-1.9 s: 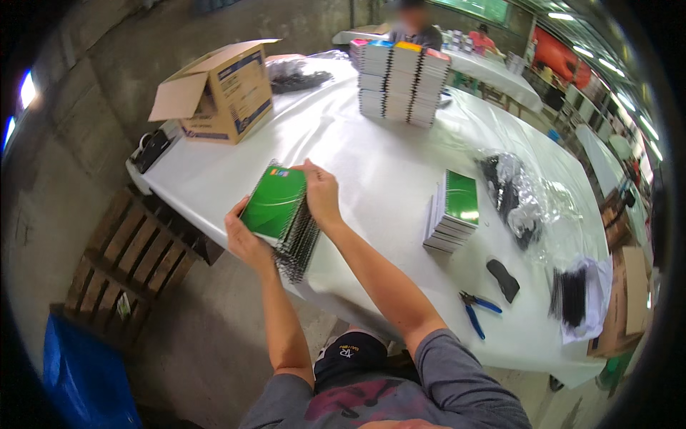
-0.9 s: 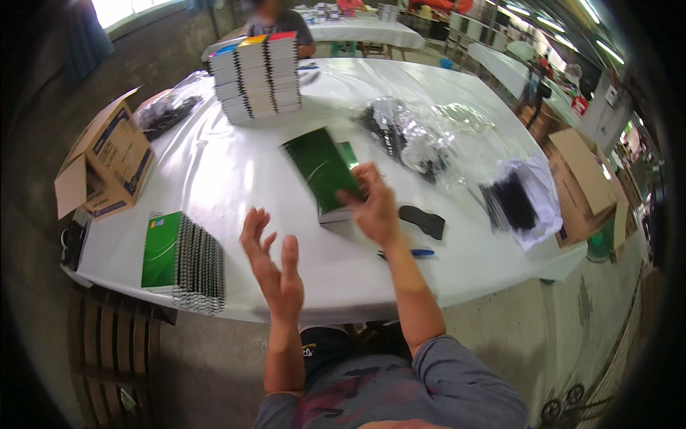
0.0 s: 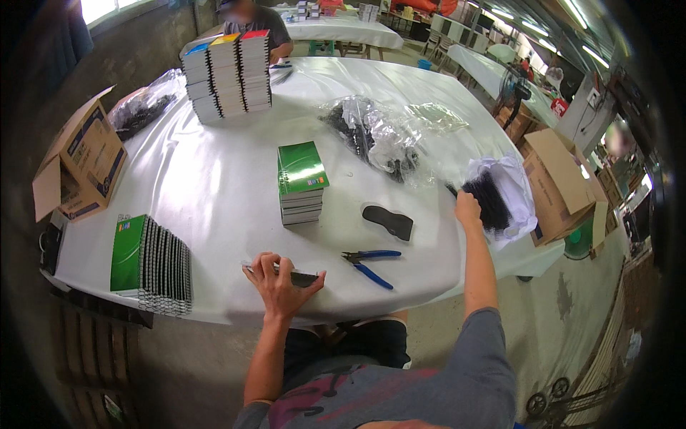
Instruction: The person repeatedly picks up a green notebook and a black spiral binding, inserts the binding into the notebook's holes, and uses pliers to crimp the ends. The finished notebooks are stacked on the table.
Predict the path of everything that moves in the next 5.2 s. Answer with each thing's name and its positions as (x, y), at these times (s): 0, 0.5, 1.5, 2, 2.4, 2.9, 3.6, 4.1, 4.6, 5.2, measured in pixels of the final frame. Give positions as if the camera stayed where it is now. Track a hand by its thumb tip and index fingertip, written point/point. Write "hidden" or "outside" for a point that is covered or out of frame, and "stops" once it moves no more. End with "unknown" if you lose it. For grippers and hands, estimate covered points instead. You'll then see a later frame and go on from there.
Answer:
black spiral binding coil: (453, 193) (459, 198) (336, 261) (336, 264) (337, 268) (354, 286) (352, 284) (357, 280) (343, 278) (332, 275)
black rubber pad: (388, 222) (388, 222) (388, 222) (388, 222) (388, 222) (387, 212) (341, 265) (350, 258) (326, 256) (316, 253)
left hand: (319, 274)/(289, 271) (317, 273)/(291, 270) (323, 271)/(297, 265) (323, 271)/(299, 263) (318, 271)/(297, 263) (320, 282)/(290, 274) (321, 281)/(291, 269) (319, 280)/(287, 269) (321, 284)/(290, 271) (317, 278)/(279, 260)
right hand: (460, 203)/(460, 198) (462, 180)/(461, 166) (332, 269)/(326, 258) (329, 267)/(323, 260) (330, 269)/(321, 262) (403, 227)/(395, 206) (334, 262)/(326, 261) (333, 264)/(325, 260) (328, 258)/(319, 252) (319, 259)/(308, 253)

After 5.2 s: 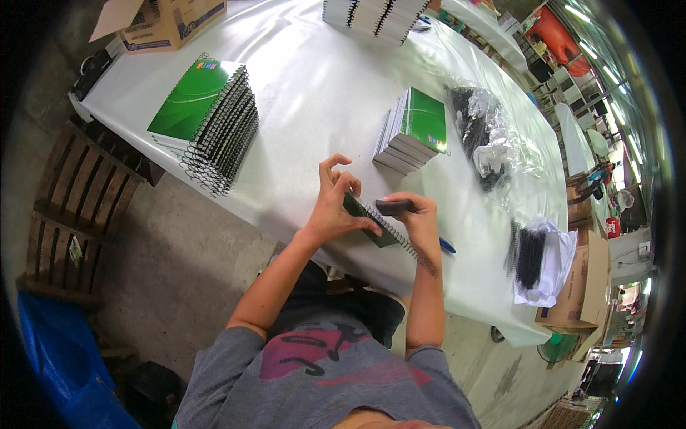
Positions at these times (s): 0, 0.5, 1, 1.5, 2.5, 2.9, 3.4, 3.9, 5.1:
green notebook: (368, 220) (365, 220) (366, 221) (371, 219) (362, 179) (361, 170) (351, 181) (350, 188) (189, 101)
black spiral binding coil: (399, 236) (395, 235) (386, 224) (383, 215) (372, 176) (369, 172) (350, 163) (342, 159) (171, 85)
black rubber pad: (394, 206) (379, 205) (382, 192) (394, 184) (454, 207) stops
blue-handled pliers: (447, 246) (447, 246) (447, 246) (447, 246) (379, 224) (365, 236) (407, 230) (433, 241) (433, 241)
left hand: (380, 229)/(357, 191) (378, 231)/(349, 184) (378, 227)/(343, 180) (372, 217)/(345, 180) (342, 199)/(339, 191) (338, 198)/(335, 196) (319, 178)/(298, 161) (267, 198)/(255, 166) (337, 254)/(338, 237)
right hand: (390, 212)/(384, 200) (379, 205)/(371, 196) (376, 197)/(369, 187) (414, 194)/(409, 180) (366, 244)/(374, 212) (356, 250)/(360, 217) (398, 242)/(409, 219) (387, 204)/(403, 170) (229, 68)/(234, 61)

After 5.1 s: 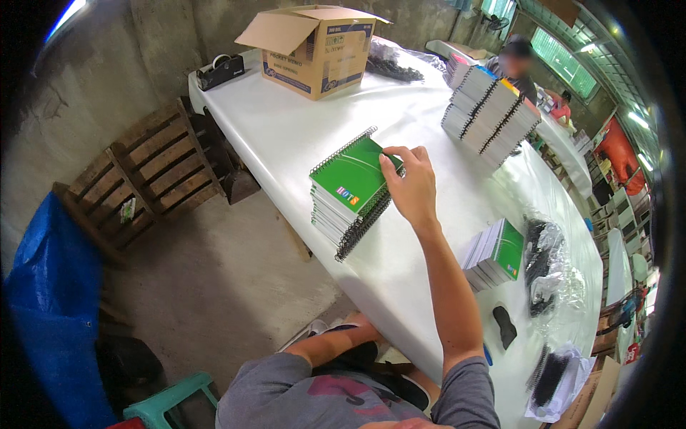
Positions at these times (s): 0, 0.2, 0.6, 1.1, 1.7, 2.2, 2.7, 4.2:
green notebook: (510, 248) (510, 248) (510, 248) (510, 248) (507, 250) (458, 297) (417, 311) (432, 313)
black spiral binding coil: hidden hidden hidden hidden hidden hidden (540, 352) (462, 333)
left hand: (386, 340)/(392, 325) (378, 351)/(388, 336) (386, 341)/(390, 325) (386, 334)/(387, 321) (381, 384)/(390, 378) (458, 291)/(461, 281) (424, 328)/(429, 314) (447, 328)/(441, 308)
right hand: (386, 159)/(388, 153) (386, 161)/(386, 154) (385, 161)/(384, 155) (385, 161)/(383, 152) (504, 263)/(519, 258) (442, 328)/(471, 314) (533, 357)/(544, 354) (458, 334)/(458, 326)

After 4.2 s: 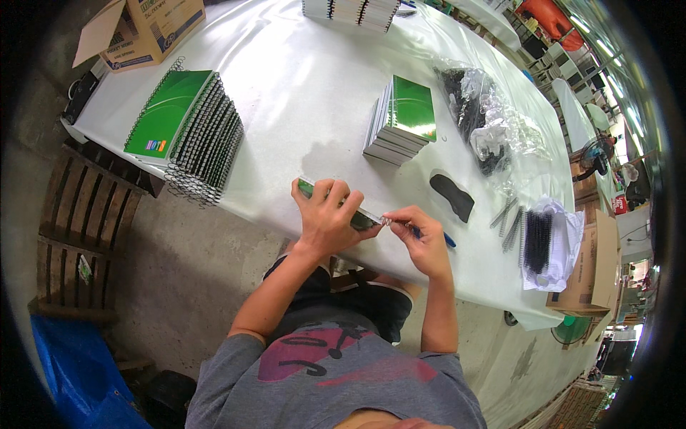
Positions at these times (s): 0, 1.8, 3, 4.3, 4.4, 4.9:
black spiral binding coil: (394, 224) (407, 246) (412, 246) (396, 234) (398, 235) (386, 224)
black rubber pad: (452, 197) (452, 189) (388, 216) (379, 203) (383, 212) (368, 194)
left hand: (378, 223)/(355, 204) (376, 230)/(349, 203) (374, 224)/(344, 191) (370, 227)/(344, 198) (369, 226)/(342, 194) (371, 224)/(333, 183)
right hand: (391, 227)/(386, 217) (463, 205)/(461, 187) (393, 210)/(391, 206) (381, 200)/(375, 194) (379, 203)/(374, 195) (374, 196)/(370, 189)

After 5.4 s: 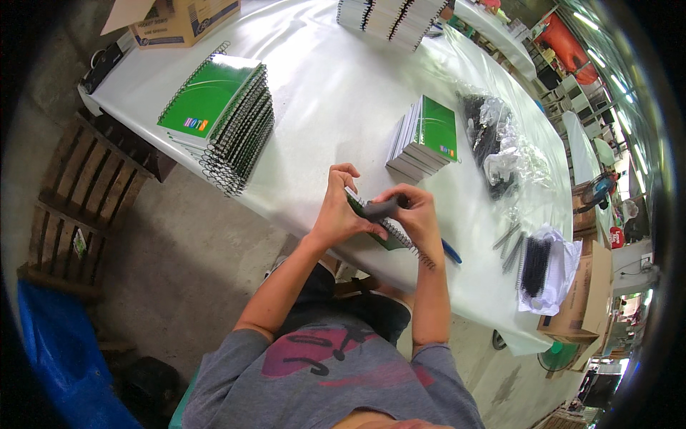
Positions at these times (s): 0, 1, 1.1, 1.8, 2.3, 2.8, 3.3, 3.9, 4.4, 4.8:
green notebook: (373, 224) (377, 201) (371, 197) (359, 191) (354, 184) (370, 210) (337, 95) (215, 97) (210, 96) (209, 91)
black spiral binding coil: (399, 234) (386, 193) (382, 192) (371, 183) (360, 177) (385, 192) (333, 77) (238, 109) (237, 103) (234, 100)
black rubber pad: (384, 208) (461, 222) stops
blue-handled pliers: (451, 252) (429, 246) (429, 246) (374, 231) (365, 236) (429, 241) stops
left hand: (384, 233)/(351, 185) (359, 204)/(353, 196) (359, 206)/(353, 197) (340, 205)/(315, 174) (339, 201)/(308, 180) (307, 202)/(302, 176) (176, 176)/(118, 158) (198, 141)/(165, 113) (196, 128)/(175, 102) (151, 155)/(143, 122)
right hand: (383, 207)/(380, 199) (426, 257)/(443, 237) (422, 257)/(440, 239) (362, 247)/(370, 216) (366, 254)/(363, 222) (404, 228)/(416, 198) (397, 33)/(402, 7) (230, 37)/outside (274, 35)/(243, 61) (285, 58)/(306, 33)

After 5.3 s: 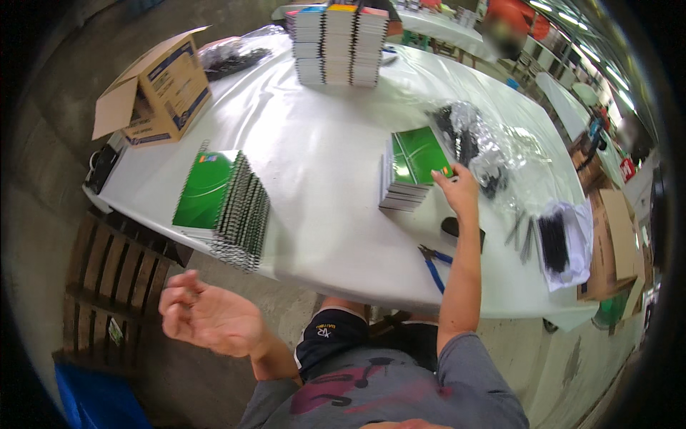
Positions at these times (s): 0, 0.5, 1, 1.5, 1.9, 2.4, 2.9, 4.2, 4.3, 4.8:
green notebook: (421, 156) (365, 244) (364, 256) (370, 258) stops
black spiral binding coil: hidden hidden (517, 224) (534, 220) (447, 254) (415, 256) (413, 258) (424, 277) (422, 277) (429, 282)
black rubber pad: (452, 227) (452, 227) (452, 227) (452, 227) (452, 227) (452, 227) (452, 227) (457, 226) (460, 223) (425, 261)
left hand: (205, 344)/(164, 303) (346, 239)/(347, 228) (388, 273)/(384, 250) (396, 261)/(370, 251) (397, 260)/(372, 254) (397, 263)/(376, 253) (398, 265)/(375, 242) (394, 272)/(372, 256) stops
right hand: (433, 171)/(446, 172) (410, 274)/(415, 260) (517, 220)/(525, 207) (539, 221)/(540, 208) (441, 260)/(433, 249) (412, 261)/(411, 250) (411, 261)/(407, 248) (469, 239)/(464, 217) (463, 234)/(459, 213) (413, 262)/(405, 255)

